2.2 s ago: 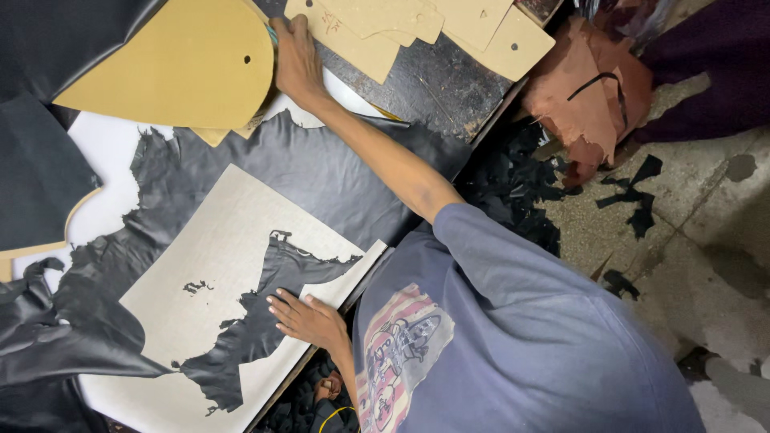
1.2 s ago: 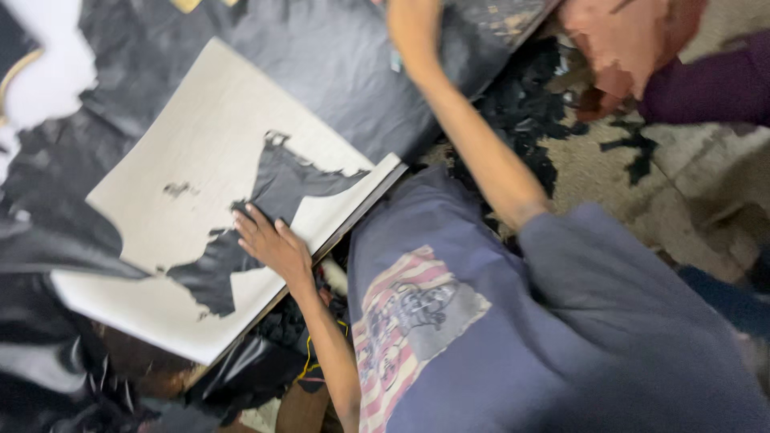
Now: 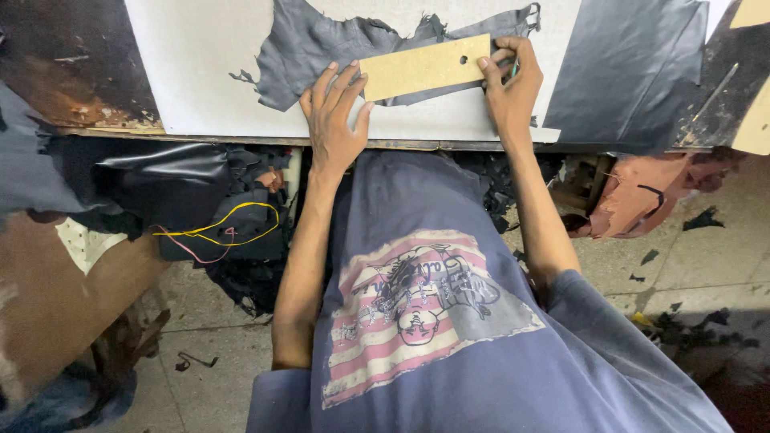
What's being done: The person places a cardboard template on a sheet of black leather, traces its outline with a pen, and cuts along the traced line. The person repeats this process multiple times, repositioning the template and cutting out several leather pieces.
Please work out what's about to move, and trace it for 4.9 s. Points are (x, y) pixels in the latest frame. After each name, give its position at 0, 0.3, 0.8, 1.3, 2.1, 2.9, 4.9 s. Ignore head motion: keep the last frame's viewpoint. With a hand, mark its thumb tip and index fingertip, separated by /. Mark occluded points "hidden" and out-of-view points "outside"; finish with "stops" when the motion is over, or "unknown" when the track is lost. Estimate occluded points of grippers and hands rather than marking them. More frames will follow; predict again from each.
teal cutting knife: (514, 70) (512, 101) (512, 95) (524, 88) (419, 49) (487, 79) (462, 101)
rectangular cardboard template: (425, 67) (428, 72) (423, 74) (429, 69) (407, 76) (404, 77) (434, 79)
small black leather scrap: (361, 51) (372, 52) (345, 53) stops
left hand: (369, 107)/(363, 78) (372, 106)/(369, 78) (374, 106)/(372, 80) (377, 103)/(374, 77) (414, 134)/(393, 95) (416, 125)/(426, 62) (414, 63)/(458, 53)
right hand: (486, 59)/(493, 45) (483, 95)/(489, 79) (486, 86)/(488, 76) (493, 86)/(497, 74) (357, 69)/(337, 43) (484, 90)/(487, 73) (416, 125)/(399, 103)

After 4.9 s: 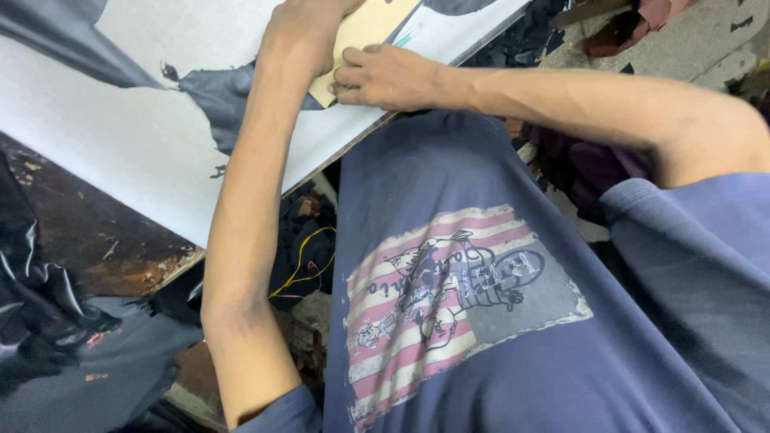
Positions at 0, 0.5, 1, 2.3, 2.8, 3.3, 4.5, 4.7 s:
teal cutting knife: (403, 41) outside (414, 37) outside outside outside outside outside
rectangular cardboard template: (361, 36) (349, 52) (370, 71) hidden hidden hidden hidden hidden
small black leather scrap: (235, 96) (262, 97) (257, 85) (257, 85) (333, 158) hidden hidden hidden
rectangular black leather piece: hidden (381, 50) (360, 52) hidden hidden hidden hidden hidden
left hand: (330, 34)/outside (352, 85)/(333, 21) (365, 94)/(355, 71) outside (406, 177)/(400, 175) (182, 92)/(165, 105) (241, 110)/(229, 121) (210, 149)/(208, 152)
right hand: (370, 99)/(339, 90) (442, 25)/(415, 11) (420, 45)/(408, 33) outside outside outside outside outside

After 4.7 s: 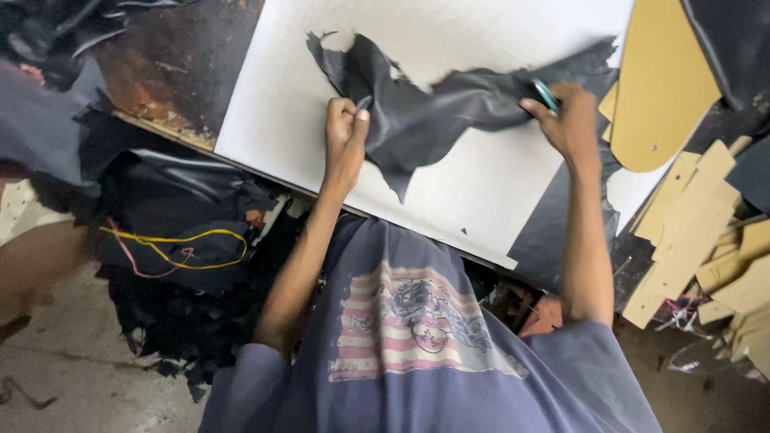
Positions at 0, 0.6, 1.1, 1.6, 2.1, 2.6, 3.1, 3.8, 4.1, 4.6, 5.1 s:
teal cutting knife: (544, 94) (536, 192) (506, 176) (527, 170) (563, 203) hidden hidden (464, 129) (395, 96) (356, 79) (362, 86)
curved cardboard template: hidden hidden hidden hidden hidden hidden hidden (395, 116) (412, 111) (416, 107) (424, 109)
large black leather sheet: (481, 102) (494, 180) (488, 171) (504, 162) (510, 191) (505, 176) (477, 151) (477, 151) (480, 137) (484, 123) (482, 122)
left hand: (368, 109)/(362, 108) (380, 103)/(376, 54) (399, 128)/(389, 93) (420, 148)/(423, 113) (471, 184)/(494, 157) (380, 143)/(377, 109) (329, 128)/(323, 99) (332, 124)/(331, 104) (337, 107)/(324, 80) (337, 104)/(332, 103) (326, 110)/(325, 102)
right hand: (522, 107)/(547, 105) (522, 179)/(538, 192) (508, 167)/(514, 175) (524, 162)/(527, 166) (540, 207)/(542, 214) (582, 190)/(585, 187) (579, 153)/(588, 149) (452, 129)/(459, 121) (387, 93)/(387, 90) (356, 75)/(354, 49) (365, 81)/(366, 64)

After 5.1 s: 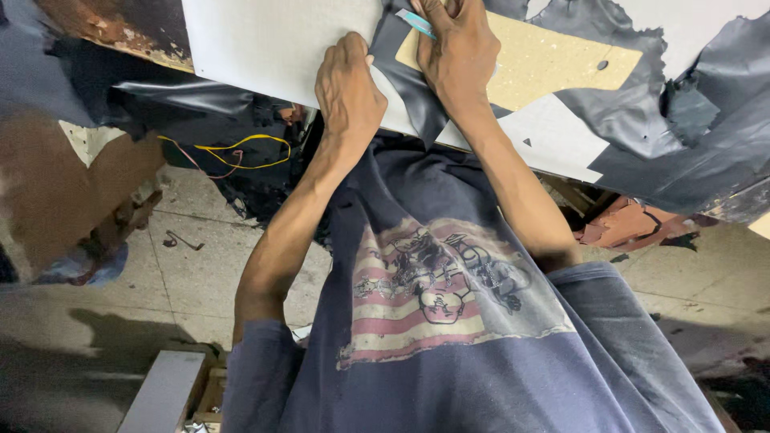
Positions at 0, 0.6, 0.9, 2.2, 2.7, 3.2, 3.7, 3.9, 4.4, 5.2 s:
teal cutting knife: (416, 23) (627, 98) (627, 98) (653, 62) outside outside outside outside (492, 37) (643, 92)
curved cardboard template: (515, 58) (499, 70) (501, 70) (515, 72) (484, 79) (479, 54) (478, 52) (471, 52) (474, 64) (507, 83)
large black leather sheet: (614, 120) (653, 143) (653, 143) (664, 143) (594, 102) (635, 89) (657, 75) (668, 113) stops
left hand: (365, 60)/(363, 52) (393, 83)/(398, 58) (389, 85)/(396, 68) (433, 102)/(430, 67) (456, 143)/(461, 77) (456, 138)/(456, 71) (462, 137)/(466, 70) (463, 137)/(463, 69) (470, 119)/(472, 73) (575, 131)/(634, 83)
right hand: (420, 10)/outside (594, 90)/(618, 79) (596, 93)/(623, 74) (645, 67)/(654, 36) (410, 60)/(366, 43) outside outside (437, 3)/outside (513, 63)/(496, 26) (641, 102)/(659, 79)

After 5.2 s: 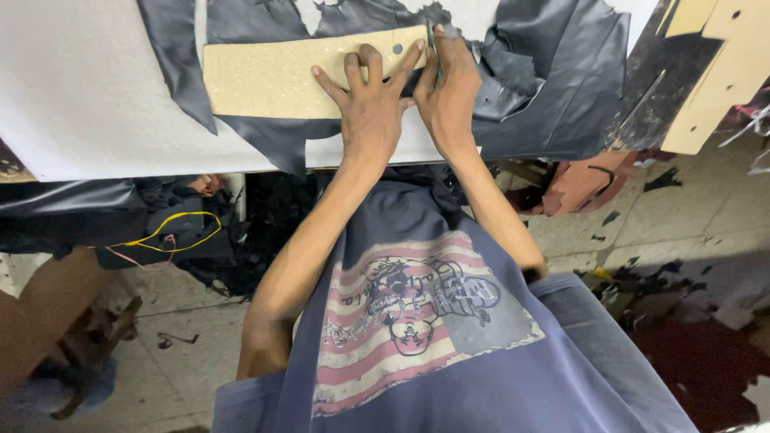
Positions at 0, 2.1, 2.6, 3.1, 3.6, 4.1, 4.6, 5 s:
teal cutting knife: (431, 42) hidden (337, 31) (458, 40) (425, 91) (507, 90) outside outside
curved cardboard template: (310, 77) (144, 103) (154, 104) (166, 107) (207, 166) (533, 33) outside outside
large black leather sheet: (499, 78) (499, 78) (499, 78) (501, 45) (517, 48) (517, 48) (464, 37) (474, 19)
curved black leather piece: hidden hidden hidden hidden (218, 152) (479, 70) outside outside
left hand: (404, 98)/(414, 37) (202, 78)/(164, 35) (232, 74)/(167, 55) (212, 84)/(151, 66) (173, 165)/(157, 161) (445, 219)/(461, 193) outside outside
right hand: (435, 51)/(437, 26) (370, 120)/(325, 96) (318, 96)/(284, 90) (403, 54)/(361, 28) (430, 91)/(415, 83) (472, 70)/(474, 55) outside outside

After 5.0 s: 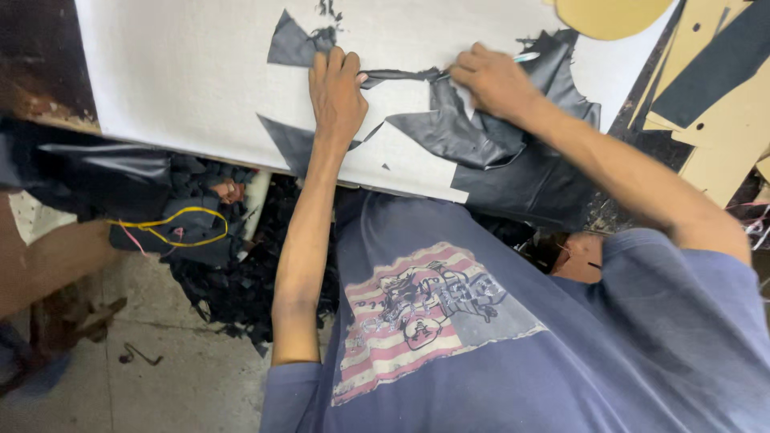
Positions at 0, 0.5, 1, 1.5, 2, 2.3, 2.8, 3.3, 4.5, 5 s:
teal cutting knife: (525, 57) (438, 147) (385, 111) (386, 32) (539, 130) (545, 167) (526, 208) (536, 163) (507, 112) (419, 70)
large black leather sheet: (505, 132) (534, 154) (497, 137) (463, 117) (452, 112) (451, 129) (432, 141) (437, 104) (411, 131) (397, 133)
left hand: (365, 76)/(359, 73) (309, 201)/(305, 186) (240, 260)/(236, 257) (259, 135)/(244, 126) (287, 107)/(283, 124) (292, 120)/(281, 123) (338, 120)/(342, 97) (254, 72)/(239, 77) (418, 154)/(432, 105) (403, 151)/(418, 105)
right hand: (469, 89)/(451, 71) (425, 168)/(445, 121) (383, 126)/(380, 130) (365, 51)/(381, 28) (517, 133)/(524, 137) (502, 185)/(533, 154) (514, 207)/(518, 191) (530, 154)/(542, 180) (480, 111)/(492, 112) (406, 68)/(415, 73)

